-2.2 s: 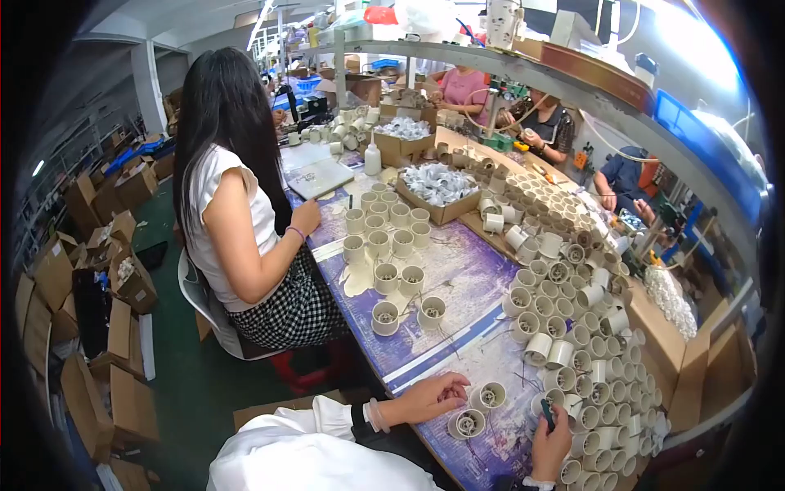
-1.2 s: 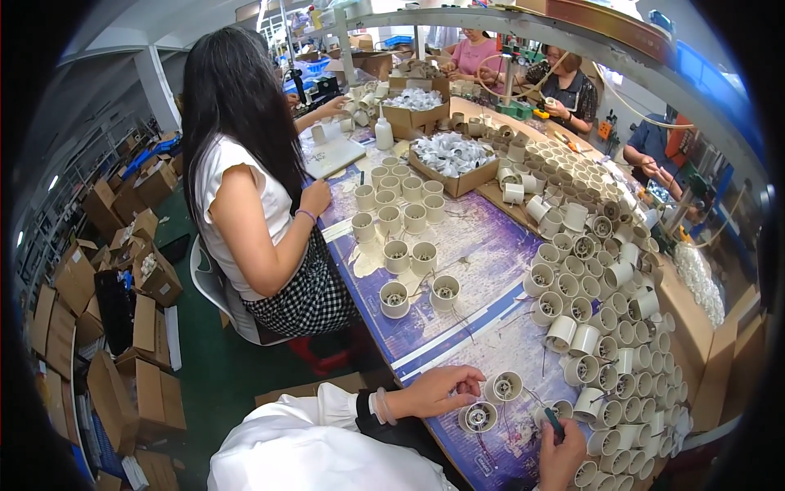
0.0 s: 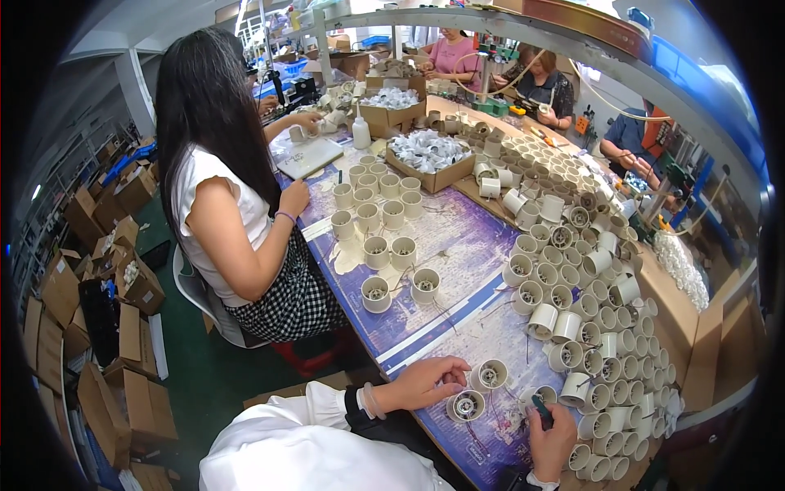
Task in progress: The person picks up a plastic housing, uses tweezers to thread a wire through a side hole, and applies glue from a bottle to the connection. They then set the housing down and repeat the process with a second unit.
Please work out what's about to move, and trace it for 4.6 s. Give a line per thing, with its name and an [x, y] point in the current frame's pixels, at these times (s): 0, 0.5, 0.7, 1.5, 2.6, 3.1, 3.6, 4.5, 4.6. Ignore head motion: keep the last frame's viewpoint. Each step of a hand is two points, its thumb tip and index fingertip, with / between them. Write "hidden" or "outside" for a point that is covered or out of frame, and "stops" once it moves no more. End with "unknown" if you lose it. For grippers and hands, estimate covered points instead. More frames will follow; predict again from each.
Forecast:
dark green tweezers: [542, 411] [546, 413] [540, 414] [542, 412] [599, 438] [584, 405] [547, 429] [541, 465] [540, 465]
cream cylindrical housing with wires: [540, 400] [540, 400] [540, 400] [540, 400] [573, 434] [524, 415] [528, 406] [526, 420] [523, 419]
left hand: [456, 387]/[467, 368] [453, 387]/[467, 369] [455, 388]/[466, 370] [457, 389]/[466, 369] [439, 362]/[459, 348] [517, 387]/[538, 407] [515, 376]/[535, 395] [512, 439]/[538, 383] [510, 440]/[538, 384]
right hand: [533, 416]/[545, 413] [538, 415]/[548, 412] [535, 417]/[544, 414] [536, 415]/[546, 414] [572, 436]/[576, 436] [556, 411]/[555, 403] [528, 417]/[554, 408] [525, 437]/[532, 436] [525, 436]/[530, 436]

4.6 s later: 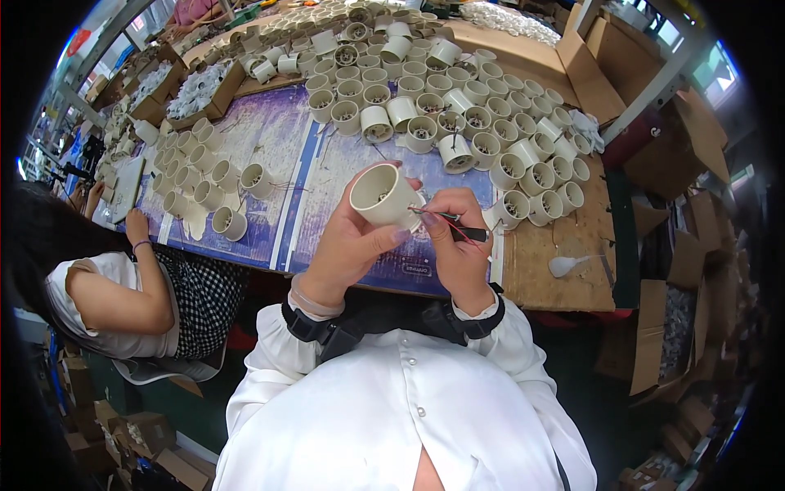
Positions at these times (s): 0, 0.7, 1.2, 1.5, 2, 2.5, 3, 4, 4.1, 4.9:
dark green tweezers: [467, 232] [453, 244] [444, 250] [422, 252] [416, 246] [404, 256] [461, 210] [439, 213] [432, 211] [430, 185]
cream cylindrical housing with wires: [386, 198] [377, 196] [376, 195] [359, 187] [343, 182] [346, 185] [356, 192] [372, 217] [372, 217] [379, 216]
left hand: [402, 228]/[390, 165] [396, 229]/[386, 165] [389, 221]/[388, 172] [377, 202]/[371, 162] [372, 197]/[348, 156] [379, 197]/[346, 158] [374, 205]/[347, 167] [395, 235]/[371, 188] [395, 235]/[372, 188] [398, 237]/[377, 190]
right hand: [423, 217]/[429, 213] [417, 223]/[425, 214] [412, 218]/[418, 213] [397, 215]/[402, 211] [388, 223]/[389, 203] [398, 217]/[395, 208] [448, 216]/[441, 203] [402, 215]/[409, 203] [397, 214]/[404, 204] [396, 205]/[404, 191]

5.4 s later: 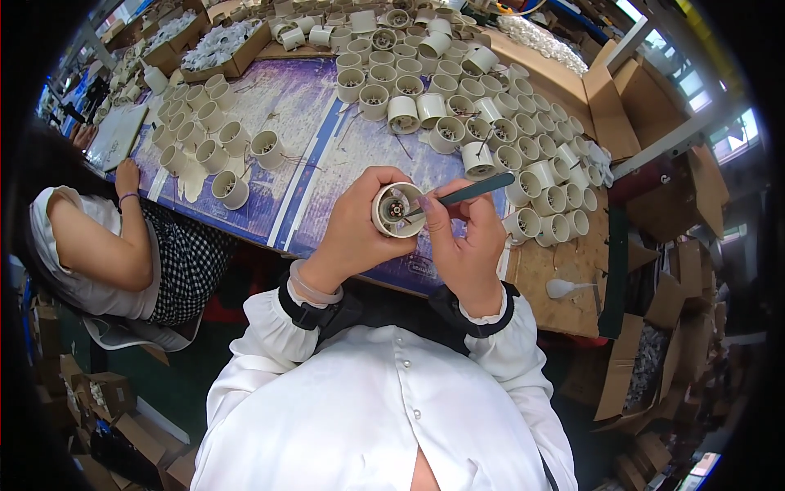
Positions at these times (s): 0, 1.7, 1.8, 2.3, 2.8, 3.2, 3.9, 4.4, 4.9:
dark green tweezers: [464, 194] hidden [459, 205] [458, 205] [455, 213] [462, 218] [455, 218] [534, 211] [569, 223]
cream cylindrical housing with wires: [400, 210] hidden [396, 210] [399, 212] [397, 213] [395, 213] [391, 213] [367, 187] [390, 197]

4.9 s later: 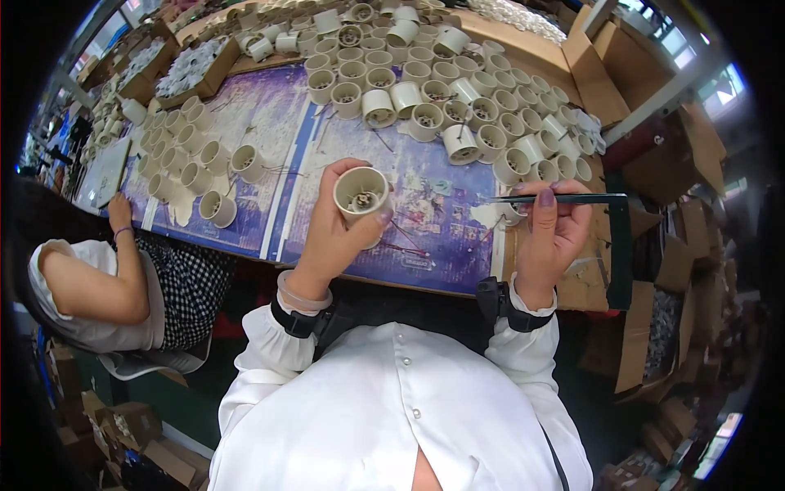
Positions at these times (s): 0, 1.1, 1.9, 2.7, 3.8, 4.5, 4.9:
dark green tweezers: [558, 199] [525, 191] [461, 151] [473, 130] [431, 179] [420, 219] [409, 222]
cream cylindrical housing with wires: [363, 196] [425, 226] stops
cream cylindrical housing with wires: [512, 212] [496, 202] [410, 174] [401, 174] [390, 153] [395, 157] [396, 159]
left hand: [390, 214]/[369, 168] [424, 233]/[417, 174] [385, 160]/[427, 167] [384, 154]/[424, 169] [365, 141]/[409, 138] [366, 148]/[413, 143] [376, 157]/[415, 147]
right hand: [544, 192]/[552, 183] [498, 215]/[515, 202] [430, 166]/[432, 154] [446, 136]/[453, 129] [415, 168]/[416, 162] [412, 183]/[425, 169] [415, 189]/[423, 174]

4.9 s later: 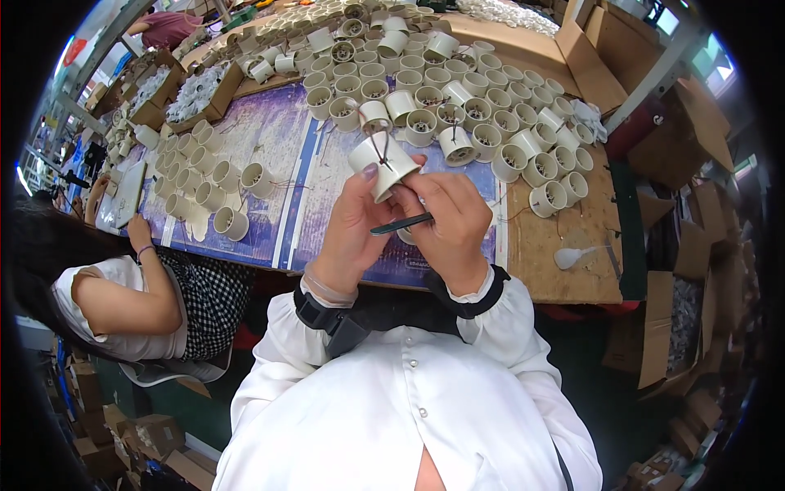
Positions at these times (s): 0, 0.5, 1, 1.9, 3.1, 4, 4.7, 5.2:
dark green tweezers: [402, 223] [462, 240] [455, 240] [432, 256] [427, 233] [433, 246] [501, 199] [529, 236]
cream cylindrical housing with wires: [384, 164] [378, 179] [379, 184] [377, 184] [380, 182] [373, 181] [368, 198] [377, 206]
left hand: [364, 165]/[404, 151] [384, 192]/[383, 152] [390, 200]/[380, 156] [385, 196]/[381, 164] [366, 173]/[384, 162] [383, 187]/[388, 155] [393, 209]/[368, 168] [401, 224]/[381, 179]
right hand: [407, 192]/[411, 177] [430, 205]/[430, 195] [415, 207]/[419, 201] [411, 212]/[418, 202] [401, 191]/[406, 180] [400, 205]/[405, 199] [489, 205]/[482, 196] [516, 234]/[514, 225]

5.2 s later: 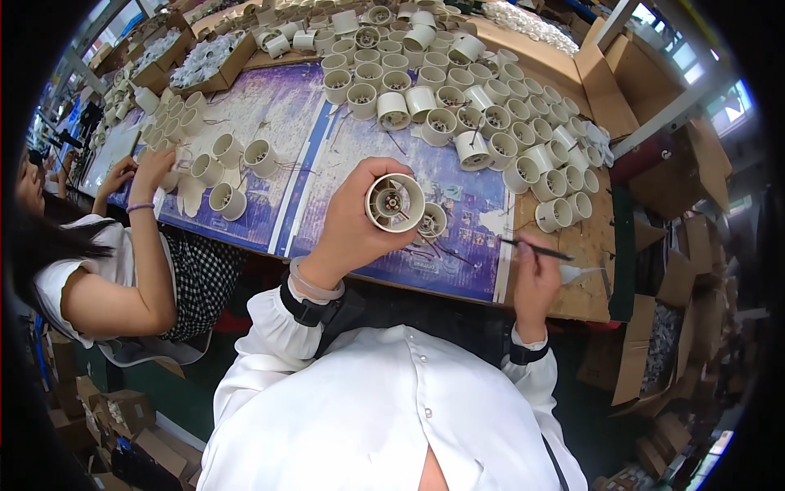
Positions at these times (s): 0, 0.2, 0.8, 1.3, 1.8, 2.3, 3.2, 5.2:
dark green tweezers: [536, 249] [535, 224] [466, 196] [465, 195] [456, 199] [465, 217] [473, 221] [467, 229]
cream cylindrical housing with wires: [395, 203] [395, 205] [397, 211] [397, 210] [400, 218] stops
right hand: [524, 246]/[523, 237] [514, 219]/[526, 206] [438, 204]/[447, 192] [437, 202]/[444, 194] [428, 206]/[438, 195] [435, 217]/[445, 210] [442, 216]/[451, 210] [434, 225]/[446, 222]

